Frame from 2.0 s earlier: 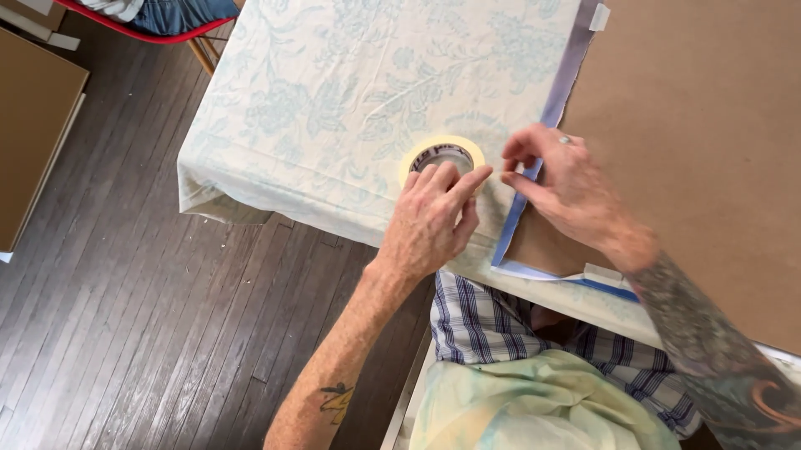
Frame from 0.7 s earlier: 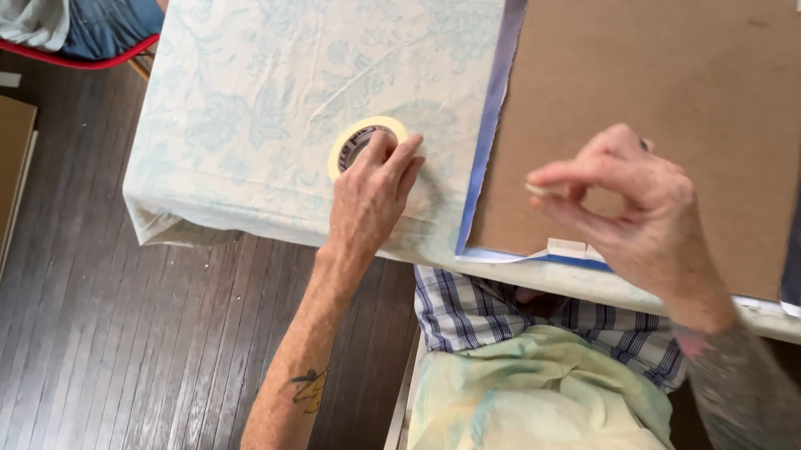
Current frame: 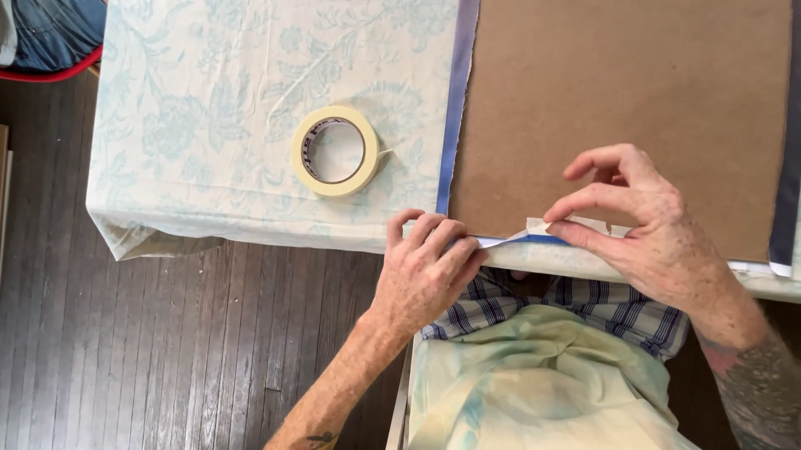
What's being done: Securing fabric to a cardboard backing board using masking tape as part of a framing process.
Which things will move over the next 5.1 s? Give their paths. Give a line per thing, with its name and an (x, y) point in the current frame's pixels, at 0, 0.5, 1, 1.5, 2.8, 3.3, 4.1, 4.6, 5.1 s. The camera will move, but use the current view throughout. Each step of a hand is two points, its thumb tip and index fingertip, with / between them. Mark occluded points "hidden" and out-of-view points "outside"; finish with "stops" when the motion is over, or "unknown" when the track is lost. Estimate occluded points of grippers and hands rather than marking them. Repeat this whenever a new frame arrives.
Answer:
strip of masking tape: (542, 226) (514, 230) (503, 227) (501, 234) (492, 206) (499, 219) (497, 224) (498, 224) (504, 222)
blue fabric: (482, 241) (487, 236) (485, 236) (483, 235) (433, 232) (431, 230) (430, 231) (436, 231) (476, 242)
left hand: (486, 245)/(471, 248) (473, 230)/(458, 238) (469, 227)/(464, 235) (459, 228)/(450, 237) (430, 234)/(422, 245) (429, 226)/(413, 229) (419, 232)/(421, 241) (434, 227)/(424, 227) (472, 242)/(466, 235)
right hand: (555, 236)/(551, 223) (522, 232)/(518, 227) (496, 227)/(508, 225) (496, 233)/(514, 232) (493, 210)/(485, 185) (501, 226)/(492, 209) (499, 228)/(489, 212) (501, 227)/(500, 229) (505, 224)/(506, 230)

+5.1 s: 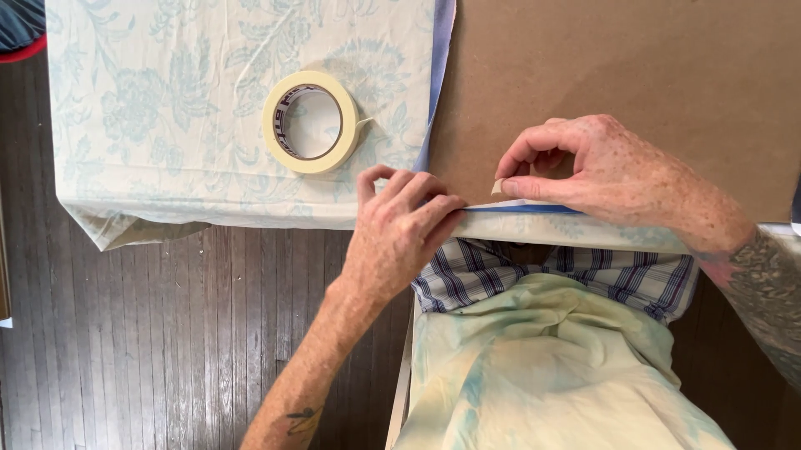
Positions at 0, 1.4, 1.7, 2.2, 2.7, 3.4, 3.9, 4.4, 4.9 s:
blue fabric: (471, 209) (473, 206) (473, 206) (473, 206) (474, 205) (474, 202) (477, 201) (488, 205) (502, 205)
left hand: (466, 210)/(459, 203) (457, 205)/(448, 195) (455, 206)/(446, 194) (456, 205)/(447, 193) (459, 204)/(446, 195) (457, 203)/(446, 191) (460, 202)/(449, 192) (505, 213)/(494, 200) (497, 197)/(479, 201)
right hand: (501, 188)/(502, 194) (491, 201)/(513, 196) (494, 200)/(514, 196) (497, 203)/(510, 193) (493, 199)/(509, 189) (511, 207)/(519, 183) (516, 196)/(521, 177) (521, 202)/(520, 196) (509, 199)/(523, 203)

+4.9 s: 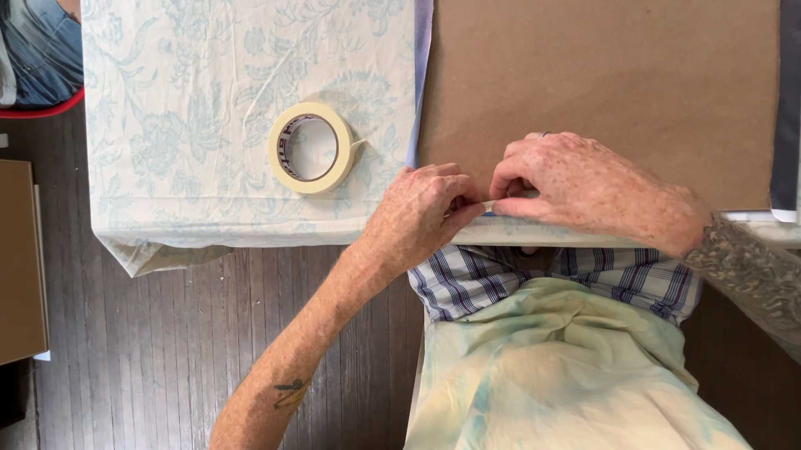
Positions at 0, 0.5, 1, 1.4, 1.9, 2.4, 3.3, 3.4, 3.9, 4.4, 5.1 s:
blue fabric: (486, 212) (484, 214) (488, 212) (482, 211) (482, 208) (484, 209) (465, 212) (463, 212) (446, 209) stops
left hand: (482, 206)/(466, 211) (482, 206)/(464, 207) (481, 203)/(465, 205) (479, 200)/(464, 201) (477, 195)/(462, 205) (474, 194)/(454, 194) (474, 210)/(448, 183) (473, 211)/(448, 187) (406, 137)/(400, 137) (346, 179)/(335, 161) (368, 163)/(373, 124)
right hand: (492, 207)/(507, 209) (493, 208)/(510, 210) (492, 204)/(517, 212) (492, 199)/(521, 209) (491, 202)/(516, 205) (486, 205)/(521, 192) (503, 203)/(513, 182) (504, 202)/(515, 183) (556, 175)/(561, 173) (394, 169)/(371, 110) (394, 137)/(380, 115)

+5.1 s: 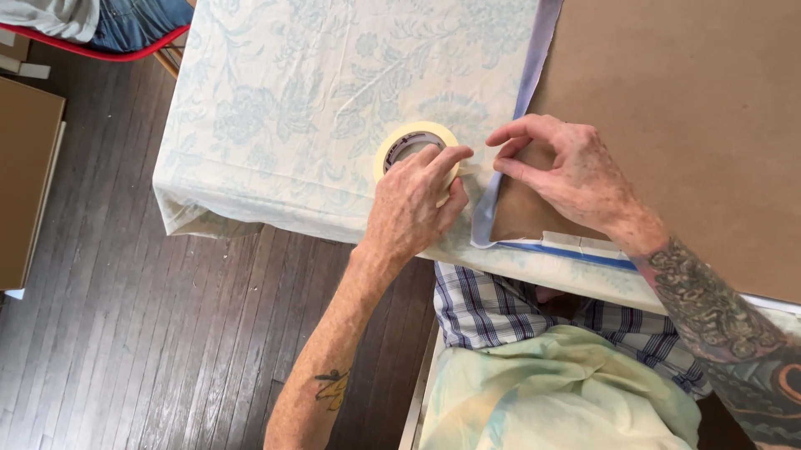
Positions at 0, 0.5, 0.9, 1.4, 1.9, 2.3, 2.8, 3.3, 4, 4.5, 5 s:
roll of masking tape: (417, 157) (424, 154) (385, 132) (392, 140) (392, 150) stops
strip of masking tape: (482, 169) (497, 154) (488, 160) (569, 203) (535, 229) (528, 235) (527, 234) (524, 236) (522, 236) (523, 235) (516, 234)
left hand: (455, 184)/(473, 151) (475, 159)/(479, 155) (431, 130)/(430, 127) (445, 175)/(438, 135) (505, 247)/(495, 237) (501, 236)/(495, 234) (500, 242)/(498, 239) (491, 238)/(495, 233) stops
right hand: (495, 167)/(488, 144) (479, 158)/(479, 148) (476, 162)/(490, 153) (581, 221)/(578, 186) (551, 236)/(538, 215) (535, 230)/(533, 219) (528, 233)/(537, 222) (522, 234)/(533, 229) (518, 236)/(531, 225) (517, 233)/(530, 224) (515, 236)/(527, 220)

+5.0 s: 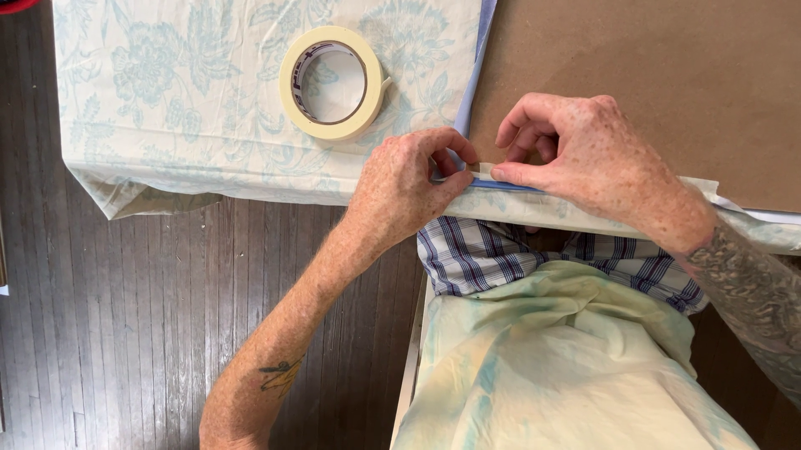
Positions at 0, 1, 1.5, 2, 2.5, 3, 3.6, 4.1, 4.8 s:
blue fabric: (481, 183) (479, 184) (482, 184) (480, 184) (486, 186) (502, 187) stops
left hand: (465, 177)/(471, 172) (462, 178)/(470, 171) (464, 178)/(472, 171) (473, 176)/(466, 172) (483, 202)/(478, 180) (493, 181)/(478, 180) (492, 178)/(474, 177) (485, 171)/(472, 172) (485, 169)/(469, 173)
right hand: (492, 173)/(505, 153) (496, 174)/(512, 149) (520, 180)/(516, 133) (488, 169)/(471, 122) (519, 188)/(517, 173) (514, 191)/(513, 179) (511, 179)/(531, 184) (503, 179)/(527, 183) (516, 181)/(527, 184)

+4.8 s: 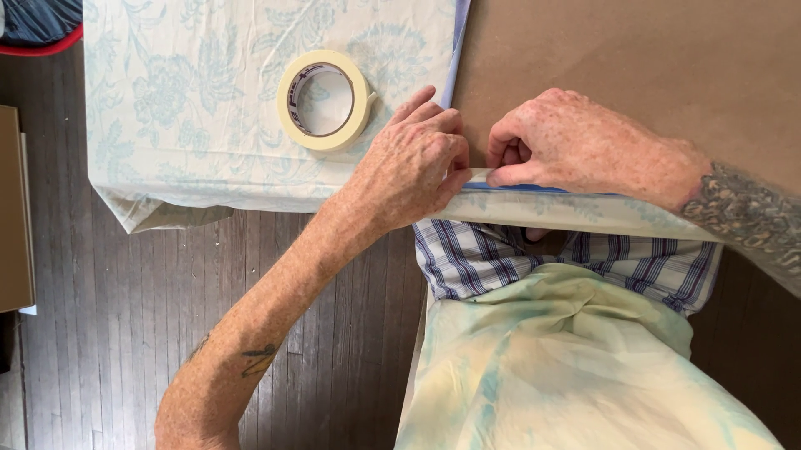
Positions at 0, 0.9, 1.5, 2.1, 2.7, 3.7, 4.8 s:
blue fabric: (477, 186) (478, 188) (476, 187) (478, 187) (477, 186) (451, 187) (444, 182)
left hand: (469, 171)/(455, 175) (470, 175)/(457, 179) (467, 172)/(453, 175) (469, 170)/(461, 166) (466, 172)/(455, 150) (474, 179)/(448, 124) (359, 121)/(347, 90)
right hand: (494, 179)/(506, 182) (493, 177)/(510, 186) (492, 176)/(516, 177) (492, 178)/(507, 177) (497, 178)/(509, 172) (493, 178)/(510, 162) (365, 104)/(364, 84)

